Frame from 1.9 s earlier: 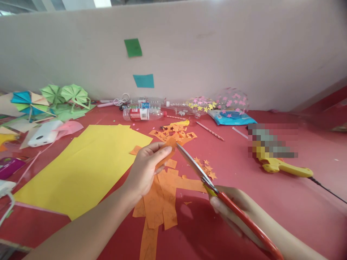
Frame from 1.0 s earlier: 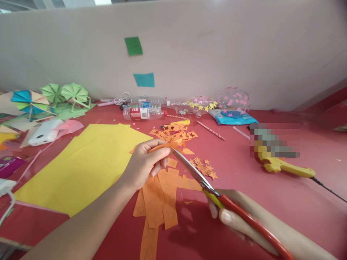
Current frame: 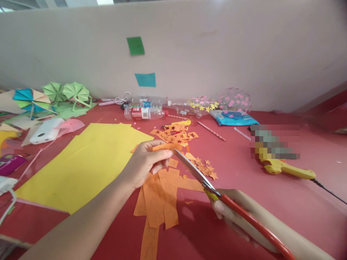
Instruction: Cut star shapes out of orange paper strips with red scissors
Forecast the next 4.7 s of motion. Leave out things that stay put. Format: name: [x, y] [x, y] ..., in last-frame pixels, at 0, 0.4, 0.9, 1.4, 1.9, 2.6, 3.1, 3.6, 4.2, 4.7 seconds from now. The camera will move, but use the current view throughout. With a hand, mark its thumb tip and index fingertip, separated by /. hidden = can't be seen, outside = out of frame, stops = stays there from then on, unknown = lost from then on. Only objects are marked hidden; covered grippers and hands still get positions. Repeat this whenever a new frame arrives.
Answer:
red-handled scissors: [220, 196] [220, 196] [219, 196] [220, 194] [219, 194] [219, 194] [220, 192] [223, 189] [217, 196] [218, 197]
orange paper strip with star cutouts: [168, 147] [168, 147] [167, 147] [171, 154] [173, 156] [174, 156] [170, 149] [171, 142] [162, 140] [162, 138]
left hand: [173, 152]/[171, 157] [173, 152]/[171, 157] [173, 152]/[169, 158] [174, 151]/[173, 161] [178, 152]/[179, 162] [178, 153]/[178, 164] [176, 152]/[174, 160] [173, 148]/[172, 153] [169, 145]/[171, 154] [170, 146]/[170, 155]
right hand: [205, 206]/[233, 222] [206, 207]/[231, 226] [203, 206]/[232, 221] [210, 200]/[226, 218] [211, 201]/[225, 218] [203, 200]/[226, 216] [203, 195]/[224, 213] [203, 192]/[219, 213] [199, 199]/[223, 216] [212, 206]/[228, 222]

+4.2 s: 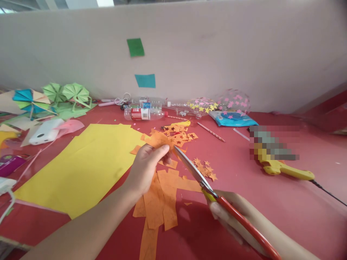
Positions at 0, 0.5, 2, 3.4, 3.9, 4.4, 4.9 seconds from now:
orange paper strip with star cutouts: [162, 141] [161, 139] [165, 141] [167, 137] stops
right hand: [198, 200]/[222, 217] [210, 207]/[227, 223] [202, 200]/[225, 217] [208, 205]/[227, 221] [206, 200]/[227, 220] [200, 200]/[223, 218] [204, 199]/[226, 218]

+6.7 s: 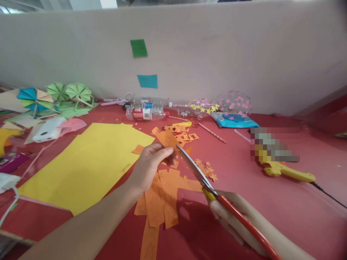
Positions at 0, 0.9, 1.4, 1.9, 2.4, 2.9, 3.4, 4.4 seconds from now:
orange paper strip with star cutouts: [167, 139] [172, 139] [180, 139] [183, 142] [183, 142] [183, 141] [178, 138] [176, 139]
right hand: [201, 197]/[225, 216] [207, 201]/[226, 217] [203, 198]/[224, 216] [210, 203]/[227, 221] [209, 199]/[224, 219] [208, 199]/[225, 218] [208, 201]/[225, 219] [212, 201]/[224, 220]

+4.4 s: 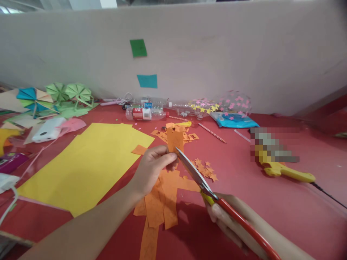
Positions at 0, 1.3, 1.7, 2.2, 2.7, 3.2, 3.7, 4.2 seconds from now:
orange paper strip with star cutouts: [175, 139] [181, 148] [185, 153] [185, 153] [185, 155] [182, 156] [183, 156] [187, 147]
left hand: [175, 154]/[178, 162] [169, 147]/[170, 156] [172, 151]/[173, 159] [172, 151]/[172, 159] [172, 151]/[174, 156] [171, 152]/[170, 159] [169, 151]/[170, 161] [172, 154]/[171, 165]
right hand: [211, 201]/[224, 221] [203, 202]/[223, 219] [211, 206]/[225, 219] [209, 201]/[227, 219] [207, 201]/[225, 218] [209, 204]/[225, 219] [210, 203]/[225, 218] [211, 209]/[225, 221]

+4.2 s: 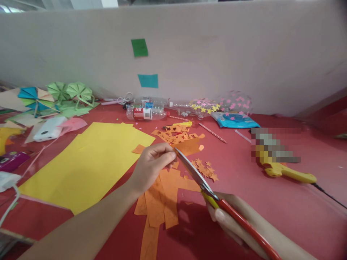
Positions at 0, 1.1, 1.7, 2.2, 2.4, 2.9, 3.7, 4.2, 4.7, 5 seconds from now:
red-handled scissors: [217, 200] [217, 202] [228, 170] [250, 163] [248, 163] [232, 166] [213, 186] [214, 188] stops
orange paper strip with star cutouts: [188, 147] [184, 154] [213, 181] [230, 170] [227, 172] [201, 161] [174, 148] [172, 146] stops
left hand: [173, 153]/[172, 165] [173, 155]/[172, 165] [206, 192]/[202, 203] [195, 163]/[193, 171] [201, 163]/[190, 169] [203, 162]/[195, 167] [175, 146]/[175, 152] [174, 147]/[175, 145] [174, 148]/[175, 150] [174, 148]/[177, 143]
right hand: [212, 209]/[225, 221] [206, 202]/[223, 219] [212, 179]/[233, 208] [227, 167]/[249, 193] [226, 168]/[246, 193] [213, 169]/[227, 186] [201, 198]/[223, 205] [203, 193]/[218, 208] [201, 193]/[218, 211] [200, 197]/[218, 212]

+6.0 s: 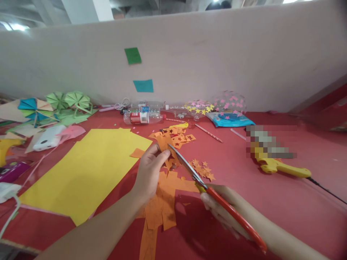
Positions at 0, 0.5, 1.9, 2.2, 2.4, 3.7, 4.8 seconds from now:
left hand: [170, 150]/[173, 150] [165, 147]/[164, 156] [170, 152]/[174, 153] [170, 152]/[174, 155] [170, 152]/[173, 154] [166, 147]/[162, 152] [168, 149]/[168, 152]
right hand: [192, 195]/[214, 208] [192, 196]/[213, 207] [198, 194]/[211, 212] [196, 192]/[210, 212] [193, 194]/[212, 211] [199, 195]/[214, 208] [201, 202]/[215, 211]

